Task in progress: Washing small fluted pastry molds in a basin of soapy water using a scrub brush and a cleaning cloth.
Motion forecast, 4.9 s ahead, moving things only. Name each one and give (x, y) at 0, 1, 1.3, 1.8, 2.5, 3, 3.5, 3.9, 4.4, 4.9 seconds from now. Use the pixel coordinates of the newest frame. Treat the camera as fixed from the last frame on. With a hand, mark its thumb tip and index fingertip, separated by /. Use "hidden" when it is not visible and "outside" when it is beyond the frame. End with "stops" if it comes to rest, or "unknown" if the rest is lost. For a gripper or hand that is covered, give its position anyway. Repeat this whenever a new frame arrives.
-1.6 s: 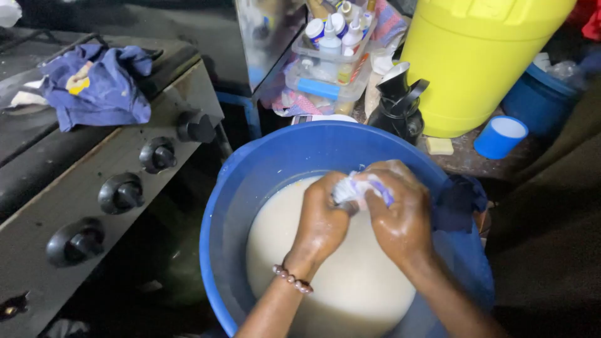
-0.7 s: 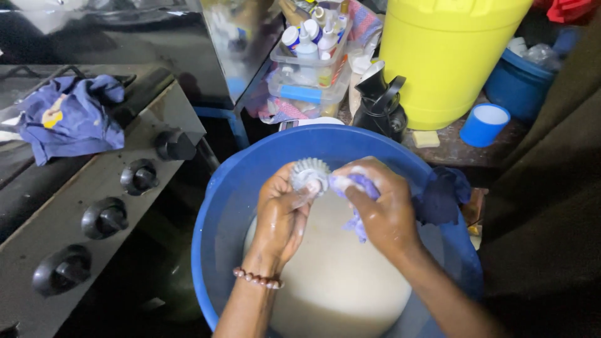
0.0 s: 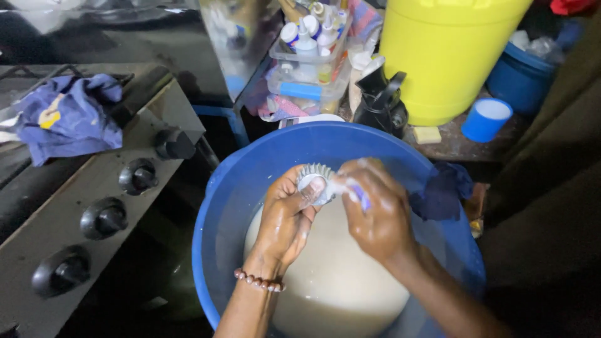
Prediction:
small fluted metal pastry mold: (316, 184) (311, 185) (312, 186) (313, 188) (311, 187) (312, 191) (312, 192) (316, 195) (314, 196) (320, 194)
light purple cleaning cloth: (354, 193) (356, 208) (354, 203) (352, 196) (354, 206) (355, 202) (356, 211) (354, 204) (353, 204) (357, 208)
left hand: (319, 182)/(324, 169) (320, 192)/(313, 163) (319, 193)/(310, 165) (317, 192)/(307, 170) (323, 202)/(317, 172) (329, 201)/(321, 175) (316, 194)/(313, 177) (330, 208)/(329, 185) (330, 210)/(326, 190) (327, 209)/(319, 180)
right hand: (343, 182)/(337, 185) (337, 187)/(335, 176) (343, 192)/(336, 181) (339, 189)/(331, 182) (338, 190)/(332, 176) (345, 189)/(336, 179) (343, 188)/(337, 180) (341, 188)/(335, 183) (345, 192)/(335, 186) (347, 172)/(345, 170)

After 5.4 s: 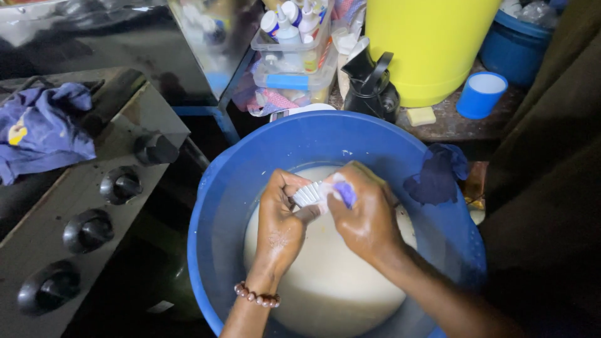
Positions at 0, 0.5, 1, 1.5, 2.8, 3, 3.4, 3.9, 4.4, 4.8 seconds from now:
small fluted metal pastry mold: (308, 195) (301, 186) (302, 186) (302, 191) (307, 186) (305, 185) (306, 187) (305, 189) stops
light purple cleaning cloth: (340, 193) (349, 196) (337, 190) (340, 198) (355, 191) (345, 202) (345, 207) (343, 186) (344, 185) (348, 187)
left hand: (323, 207)/(308, 186) (316, 201)/(296, 174) (316, 200)/(308, 172) (315, 203)/(307, 178) (310, 195)/(301, 174) (313, 204)/(298, 178) (312, 192)/(306, 165) (304, 190)/(302, 168) (311, 193)/(293, 173) (310, 190)/(295, 175)
right hand: (332, 190)/(325, 185) (331, 177)/(327, 171) (328, 188)/(321, 182) (330, 183)/(324, 177) (346, 157)/(353, 157) (331, 180)/(329, 179) (334, 189)/(327, 175) (335, 181)/(327, 175) (339, 183)/(329, 178) (339, 175)/(334, 174)

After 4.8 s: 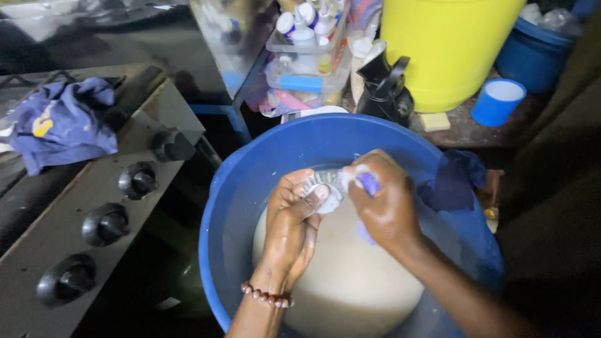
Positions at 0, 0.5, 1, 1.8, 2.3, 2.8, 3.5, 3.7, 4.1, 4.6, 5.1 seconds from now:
small fluted metal pastry mold: (323, 192) (320, 196) (320, 195) (326, 198) (316, 196) (325, 190) (331, 187) (323, 183) (321, 180) (317, 197) (318, 209)
light purple cleaning cloth: (363, 190) (362, 199) (359, 195) (364, 192) (359, 203) (364, 198) (368, 194) (350, 188) (337, 215) (355, 219) (339, 216)
left hand: (323, 191)/(309, 175) (333, 210)/(327, 183) (336, 210)/(329, 185) (341, 212)/(319, 193) (332, 203)/(324, 177) (325, 201)/(310, 182) (330, 195)/(312, 180) (321, 191)/(307, 172) (314, 200)/(312, 165) (301, 175)/(320, 168) (310, 171)/(320, 189)
right hand: (354, 177)/(350, 176) (350, 191)/(344, 181) (351, 190)/(349, 188) (350, 182)/(345, 180) (341, 197)/(341, 197) (349, 182)/(347, 183) (357, 168)/(362, 165) (337, 190)/(335, 178) (332, 202)/(320, 198) (339, 189)/(342, 190) (334, 204)/(343, 200)

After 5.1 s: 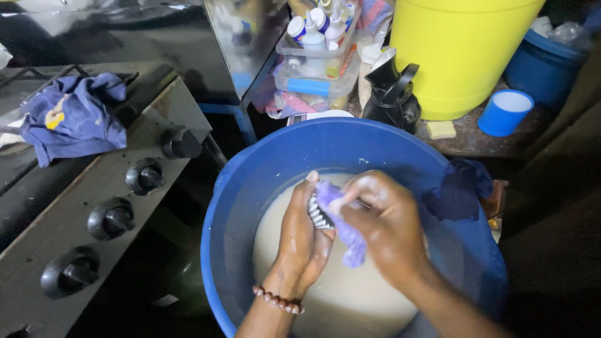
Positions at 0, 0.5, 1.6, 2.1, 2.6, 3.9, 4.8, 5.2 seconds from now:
small fluted metal pastry mold: (321, 211) (306, 212) (306, 199) (310, 210) (314, 221) (318, 214) stops
light purple cleaning cloth: (343, 220) (322, 243) (319, 233) (324, 224) (329, 229) (341, 217) (336, 230) (340, 233)
left hand: (314, 173)/(324, 191) (310, 179)/(310, 198) (302, 170)/(315, 182) (312, 186)/(310, 191) (320, 184)/(319, 197) (310, 183)/(327, 191) (320, 184)/(314, 206) (326, 187)/(316, 211)
right hand: (338, 207)/(347, 203) (325, 248)/(302, 225) (320, 238)/(296, 207) (324, 236)/(306, 204) (320, 246)/(297, 213) (329, 220)/(324, 199) (323, 229)/(312, 219) (325, 229)/(318, 222)

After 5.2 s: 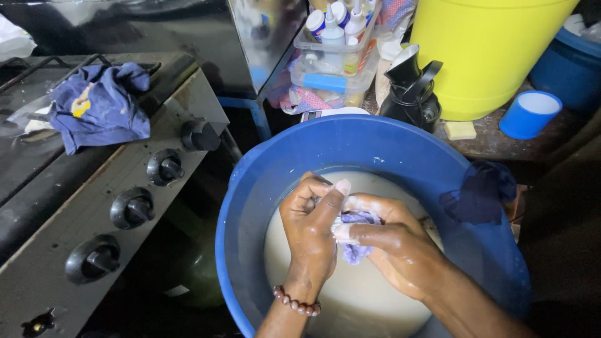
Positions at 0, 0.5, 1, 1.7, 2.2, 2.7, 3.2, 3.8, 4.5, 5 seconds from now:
small fluted metal pastry mold: (336, 216) (339, 211) (338, 203) (340, 213) (340, 207) (340, 201) (335, 207) (340, 200) (339, 198) (330, 204)
light purple cleaning cloth: (356, 234) (365, 230) (367, 205) (357, 220) (362, 228) (358, 214) (355, 206) (357, 224) (360, 214) (351, 204)
left hand: (343, 186)/(333, 210) (338, 177)/(337, 188) (331, 179)/(355, 183) (330, 178)/(356, 189) (346, 183)/(367, 181) (326, 176)/(345, 180) (328, 178)/(349, 182) (328, 180)/(354, 170) (324, 178)/(347, 172) (316, 176)/(339, 179)
right hand: (341, 229)/(334, 221) (344, 227)/(348, 211) (359, 205)/(369, 193) (341, 231)/(324, 206) (347, 237)/(332, 218) (343, 226)/(348, 200) (347, 206)/(356, 199) (339, 225)/(328, 215) (342, 221)/(343, 206) (338, 207)/(347, 201)

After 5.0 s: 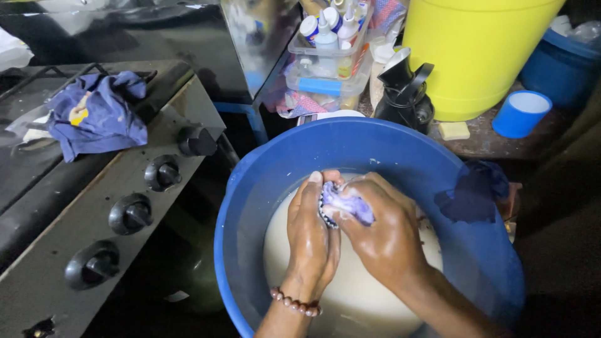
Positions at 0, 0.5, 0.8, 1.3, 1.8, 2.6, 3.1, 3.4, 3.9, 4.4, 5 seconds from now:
small fluted metal pastry mold: (328, 205) (327, 215) (326, 212) (325, 208) (319, 210) (328, 209) (323, 209) (337, 206) (336, 202) (322, 210) (339, 210)
light purple cleaning cloth: (348, 204) (342, 217) (346, 223) (344, 198) (333, 221) (345, 203) (337, 212) (353, 212) (356, 203) (337, 216) (351, 209)
left hand: (313, 177)/(336, 180) (322, 177)/(334, 188) (328, 179)/(330, 191) (306, 173)/(315, 180) (304, 178)/(314, 186) (312, 176)/(344, 194) (311, 181)/(323, 192) (328, 179)/(337, 194) (326, 180)/(334, 205) (310, 176)/(335, 193) (331, 193)/(333, 207)
right hand: (335, 207)/(344, 201) (326, 228)/(318, 214) (333, 229)/(336, 206) (345, 208)/(343, 187) (331, 232)/(319, 227) (341, 212)/(341, 197) (333, 220)/(323, 207) (338, 224)/(340, 209) (346, 221)/(339, 195) (334, 222)/(329, 206) (349, 211)/(344, 188)

